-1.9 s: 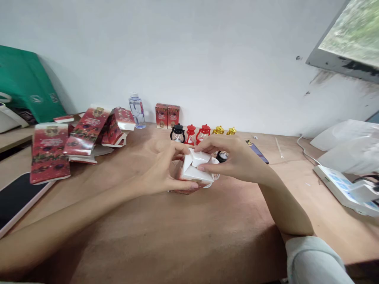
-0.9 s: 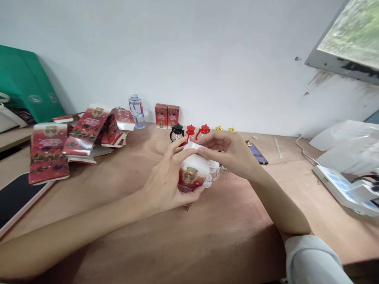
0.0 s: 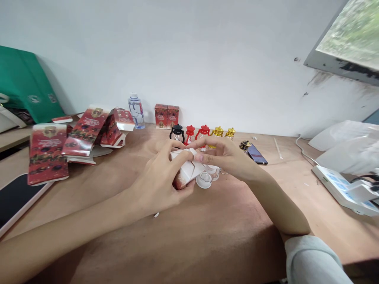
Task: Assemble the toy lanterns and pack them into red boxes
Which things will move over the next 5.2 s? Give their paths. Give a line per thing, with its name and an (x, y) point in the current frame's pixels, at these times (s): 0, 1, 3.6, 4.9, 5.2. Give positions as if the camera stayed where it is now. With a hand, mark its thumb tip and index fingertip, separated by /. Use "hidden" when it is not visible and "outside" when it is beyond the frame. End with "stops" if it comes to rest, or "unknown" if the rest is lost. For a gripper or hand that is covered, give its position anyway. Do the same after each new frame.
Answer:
red cardboard gift box: (188, 168) (186, 169) (191, 164) (189, 158) (194, 165)
left hand: (192, 176)/(194, 161) (193, 175)/(189, 165) (191, 179)/(196, 147) (191, 175)/(191, 156) (189, 181)/(197, 167)
right hand: (194, 158)/(188, 153) (194, 163)/(197, 152) (200, 183)/(202, 159) (199, 159)/(198, 142) (203, 158)/(200, 147)

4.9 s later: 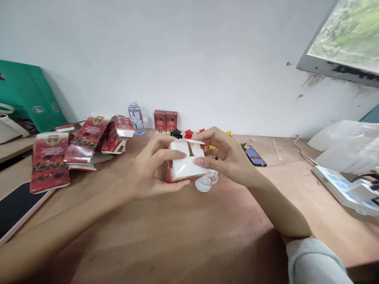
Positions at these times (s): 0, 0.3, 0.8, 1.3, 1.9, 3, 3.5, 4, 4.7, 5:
red cardboard gift box: (186, 163) (191, 169) (193, 172) (192, 176) (191, 141) (157, 160) (163, 171) (181, 183) (184, 183) (190, 185)
white toy lantern: (207, 179) (207, 179) (207, 179) (207, 179) (207, 179) (204, 178) (208, 166) (209, 168) (210, 178) (222, 184)
left hand: (189, 178)/(187, 160) (187, 185)/(194, 171) (193, 190)/(188, 174) (190, 189)/(187, 165) (179, 163)/(170, 125) (149, 150)/(152, 134) (150, 148)/(163, 159) (175, 163)/(185, 174) (177, 183)/(180, 174) (191, 191)/(194, 174)
right hand: (195, 163)/(195, 146) (199, 162)/(197, 151) (197, 163)/(191, 155) (202, 158)/(195, 166) (209, 145)/(217, 113) (209, 181)/(203, 170) (209, 168)/(209, 157) (224, 146)/(210, 142) (215, 162)/(216, 157) (226, 158)/(218, 154)

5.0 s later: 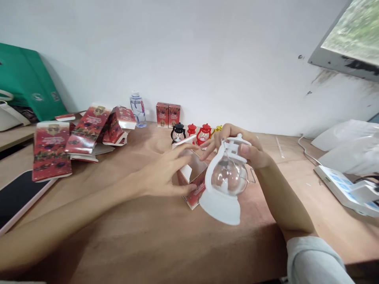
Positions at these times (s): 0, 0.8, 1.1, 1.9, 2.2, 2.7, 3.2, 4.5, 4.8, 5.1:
red cardboard gift box: (193, 180) (199, 175) (195, 169) (198, 185) (199, 184) (199, 185) (198, 185) (199, 185) (200, 188) (200, 189)
white toy lantern: (227, 180) (222, 184) (221, 185) (208, 153) (204, 164) (204, 162) (206, 162) (204, 162) (211, 156) (206, 157)
left hand: (194, 185)/(197, 169) (203, 191)/(206, 171) (200, 192)/(195, 176) (203, 186)/(190, 166) (204, 187)/(194, 167) (203, 184)/(191, 169) (203, 185)/(192, 169) (203, 185)/(195, 171) (204, 192)/(200, 180) (203, 190)/(213, 178)

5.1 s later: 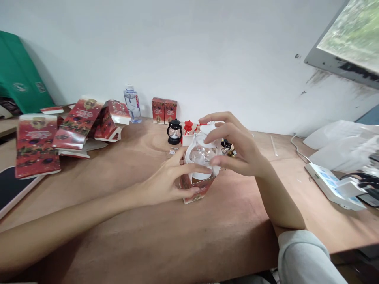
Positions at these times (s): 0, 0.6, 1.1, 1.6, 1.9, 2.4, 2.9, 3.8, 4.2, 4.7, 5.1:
red cardboard gift box: (196, 186) (197, 186) (197, 184) (199, 185) (199, 185) (198, 185) (198, 182) (188, 170) stops
white toy lantern: (203, 154) (201, 148) (199, 147) (202, 148) (202, 149) (204, 150) (201, 151) (192, 159) (188, 162) stops
left hand: (199, 186)/(210, 175) (197, 182)/(208, 167) (196, 179)/(208, 164) (198, 182)/(210, 167) (198, 183)/(208, 168) (197, 183)/(204, 173) (200, 183)/(187, 169) (187, 171)/(192, 151) (189, 184)/(178, 150) (190, 183)/(189, 157) (188, 182)/(178, 148)
right hand: (209, 152)/(207, 144) (214, 159)/(218, 162) (212, 154)/(216, 158) (205, 160)/(206, 111) (205, 163)/(202, 116) (206, 167)/(207, 129) (196, 167)/(202, 138) (215, 157)/(204, 156) (192, 155)/(192, 135) (192, 156)/(180, 147) (191, 151)/(180, 141)

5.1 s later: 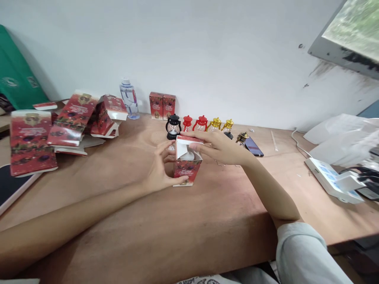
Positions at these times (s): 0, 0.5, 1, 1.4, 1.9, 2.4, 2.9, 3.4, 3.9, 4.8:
red cardboard gift box: (187, 165) (186, 164) (187, 165) (186, 166) (196, 158) (196, 167) (192, 185) (192, 183) (194, 186) (196, 192)
left hand: (188, 178)/(176, 144) (188, 168)/(195, 155) (190, 176)/(179, 144) (190, 176)/(184, 150) (182, 180)/(181, 138) (195, 194)/(195, 145) (184, 203)/(197, 169) (181, 203)/(198, 164) (189, 197)/(187, 174) (184, 202)/(197, 203)
right hand: (190, 146)/(179, 136) (191, 144)/(177, 140) (188, 159)/(176, 146) (186, 159)/(175, 148) (202, 139)/(197, 136) unknown

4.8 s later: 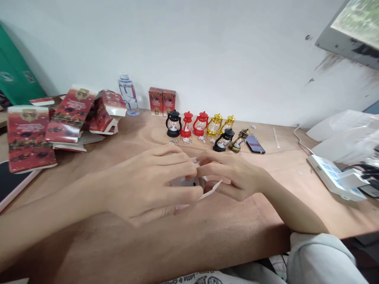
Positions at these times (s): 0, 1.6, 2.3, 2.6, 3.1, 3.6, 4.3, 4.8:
red cardboard gift box: (195, 189) (197, 181) (194, 184) (195, 185) (197, 186) stops
left hand: (183, 200)/(197, 201) (197, 199)/(195, 177) unknown
right hand: (211, 182)/(193, 181) (204, 167)/(213, 171) (195, 174)/(194, 170) (195, 176)/(193, 168) (202, 176)/(198, 172) (203, 173)/(201, 173) (202, 171)/(197, 168) (201, 172)/(200, 172)

